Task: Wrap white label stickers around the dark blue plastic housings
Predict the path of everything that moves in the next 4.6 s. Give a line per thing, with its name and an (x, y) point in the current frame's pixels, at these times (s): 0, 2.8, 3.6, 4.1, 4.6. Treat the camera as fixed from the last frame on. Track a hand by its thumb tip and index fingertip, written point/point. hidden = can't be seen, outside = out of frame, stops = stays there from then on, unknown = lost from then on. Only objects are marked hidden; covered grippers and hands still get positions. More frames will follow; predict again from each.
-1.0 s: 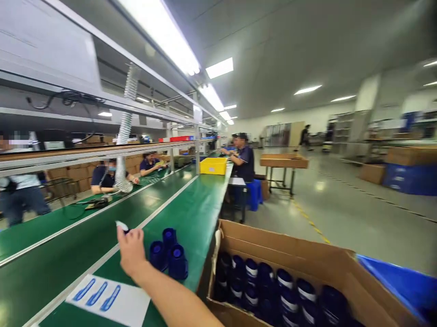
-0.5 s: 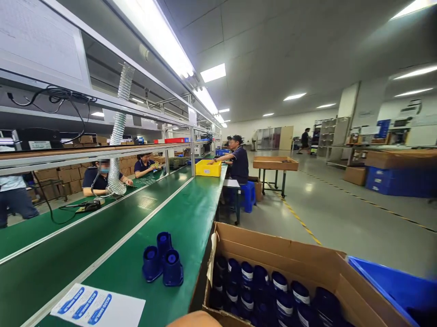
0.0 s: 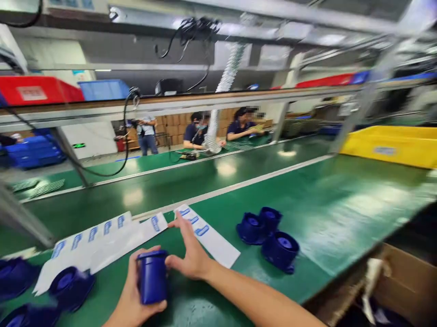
dark blue plastic housing: (152, 277) (141, 268) (157, 286) (142, 268) (147, 273)
white and blue label sticker: hidden (160, 259) (160, 223) (158, 237) (161, 267)
left hand: (164, 296)/(147, 253) (155, 287)/(139, 253) (167, 318)/(155, 262) (153, 281)/(139, 250) (158, 288)/(146, 252)
right hand: (161, 263)/(173, 213) (164, 251)/(170, 254) (155, 274)/(163, 230) (169, 255)/(167, 242) (160, 255)/(170, 260)

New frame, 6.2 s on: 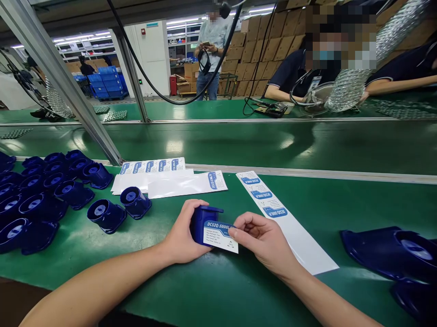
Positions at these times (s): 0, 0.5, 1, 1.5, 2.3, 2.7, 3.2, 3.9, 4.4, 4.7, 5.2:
dark blue plastic housing: (204, 225) (204, 225) (204, 225) (205, 226) (211, 230) (215, 232) (216, 233) (214, 215) (211, 222) (211, 225) (212, 236)
white and blue label sticker: (221, 236) (221, 235) (220, 235) (221, 234) (223, 237) (224, 237) (225, 241) (216, 216) (215, 222) (216, 225) (216, 238)
left hand: (218, 247)/(208, 206) (219, 247)/(208, 207) (217, 246)/(208, 207) (217, 247)/(208, 207) (217, 245)/(216, 213) (212, 244)/(220, 215) (215, 243)/(223, 217) (209, 234)/(203, 200) (208, 234)/(211, 203) (213, 238)/(213, 207) (212, 224)/(215, 207)
right hand: (227, 228)/(233, 232) (226, 229)/(233, 232) (225, 228)/(233, 232) (224, 226)/(233, 232) (219, 224)/(222, 206) (210, 244)/(215, 211) (216, 229)/(223, 218) (222, 237)/(220, 203) (214, 240)/(217, 222) (216, 243)/(217, 226) (218, 251)/(221, 237)

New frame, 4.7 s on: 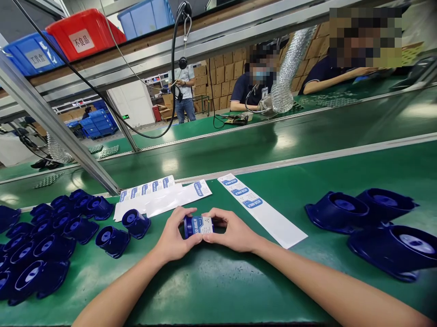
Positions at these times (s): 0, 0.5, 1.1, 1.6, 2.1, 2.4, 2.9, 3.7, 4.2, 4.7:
dark blue plastic housing: (199, 226) (200, 234) (200, 239) (201, 234) (200, 240) (203, 236) (200, 237) (204, 242) (211, 223) (202, 235)
white and blue label sticker: (202, 225) (203, 235) (204, 240) (201, 234) (204, 243) (202, 237) (201, 239) (206, 247) (215, 229) (204, 243)
left hand: (202, 236)/(198, 211) (198, 225)/(199, 210) (200, 225)/(197, 213) (195, 217)/(192, 210) (197, 224)/(196, 216) (193, 221)/(197, 212) (188, 223)/(195, 212) (197, 231)/(200, 213) (190, 234)/(189, 202) (195, 231)/(195, 214)
right hand: (204, 239)/(204, 226) (205, 244)/(208, 234) (202, 227)/(201, 221) (198, 254)/(198, 230) (196, 233)/(200, 233) (199, 248)/(199, 232) (196, 253)/(204, 232) (218, 245)/(208, 228) (219, 210)/(199, 211) (214, 229)/(199, 204)

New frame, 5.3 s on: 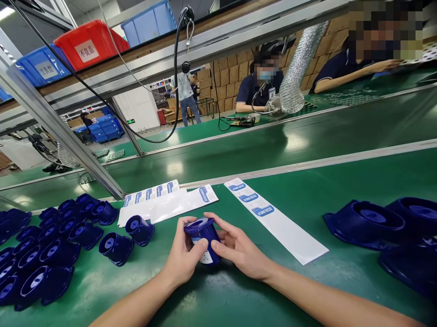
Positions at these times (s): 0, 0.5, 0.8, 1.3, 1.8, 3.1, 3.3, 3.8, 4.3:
dark blue plastic housing: (203, 242) (206, 238) (209, 231) (206, 235) hidden (151, 245) stops
white and blue label sticker: (203, 252) (207, 244) (213, 234) (210, 237) hidden (150, 249) stops
white and blue label sticker: (206, 194) (206, 194) (206, 194) (206, 194) (206, 194) (206, 194) (225, 218) (217, 210) (220, 197)
white label backing strip: (183, 203) (183, 203) (183, 203) (183, 203) (183, 203) (188, 209) (189, 219) (178, 208) (165, 208)
left hand: (205, 238)/(196, 223) (227, 270)/(184, 211) (217, 255)/(188, 217) (212, 255)/(195, 225) (174, 242)/(181, 232) (203, 207)/(204, 199) (211, 211)/(215, 208) (187, 201)/(194, 200) (204, 203)/(190, 187)
right hand: (211, 242)/(203, 214) (214, 233)/(202, 210) (215, 222)/(198, 217) (216, 228)/(202, 214) (207, 241)/(200, 228) (227, 210)/(221, 203) (228, 208)/(222, 206) (228, 208)/(228, 211) (229, 203)/(226, 197)

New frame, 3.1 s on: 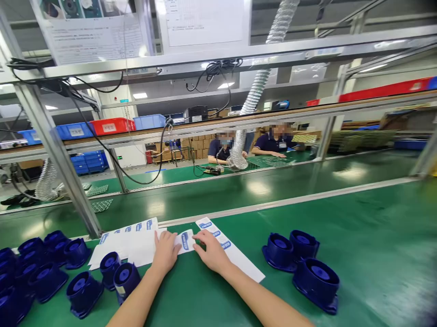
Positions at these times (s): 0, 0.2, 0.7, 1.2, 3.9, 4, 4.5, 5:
dark blue plastic housing: (279, 253) (279, 253) (279, 253) (279, 253) (177, 256) (179, 260) (189, 292) (194, 289)
white and blue label sticker: (186, 241) (196, 254) (190, 244) (193, 232) (185, 227) (191, 222) (193, 224) (197, 226)
white label backing strip: (164, 246) (164, 255) (155, 245) (141, 245) (132, 246) stops
left hand: (177, 243)/(179, 235) (183, 246)/(187, 244) (164, 236)/(170, 236) (178, 239)/(168, 224) unknown
right hand: (195, 244)/(191, 238) (196, 242)/(192, 242) (195, 241)/(196, 244) (195, 237)/(196, 233) (184, 263)/(192, 230) (192, 248)/(195, 227) (200, 263)/(194, 230) (185, 278)/(195, 232)

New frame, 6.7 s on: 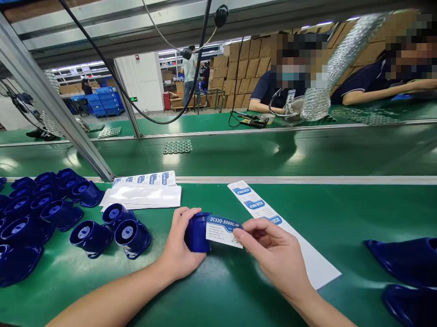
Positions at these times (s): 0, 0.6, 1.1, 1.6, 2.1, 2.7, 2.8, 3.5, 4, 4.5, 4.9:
white and blue label sticker: (224, 231) (224, 236) (216, 245) stops
right hand: (234, 229)/(240, 233) (231, 229)/(239, 239) (223, 239)/(231, 248) (221, 238)/(230, 248) stops

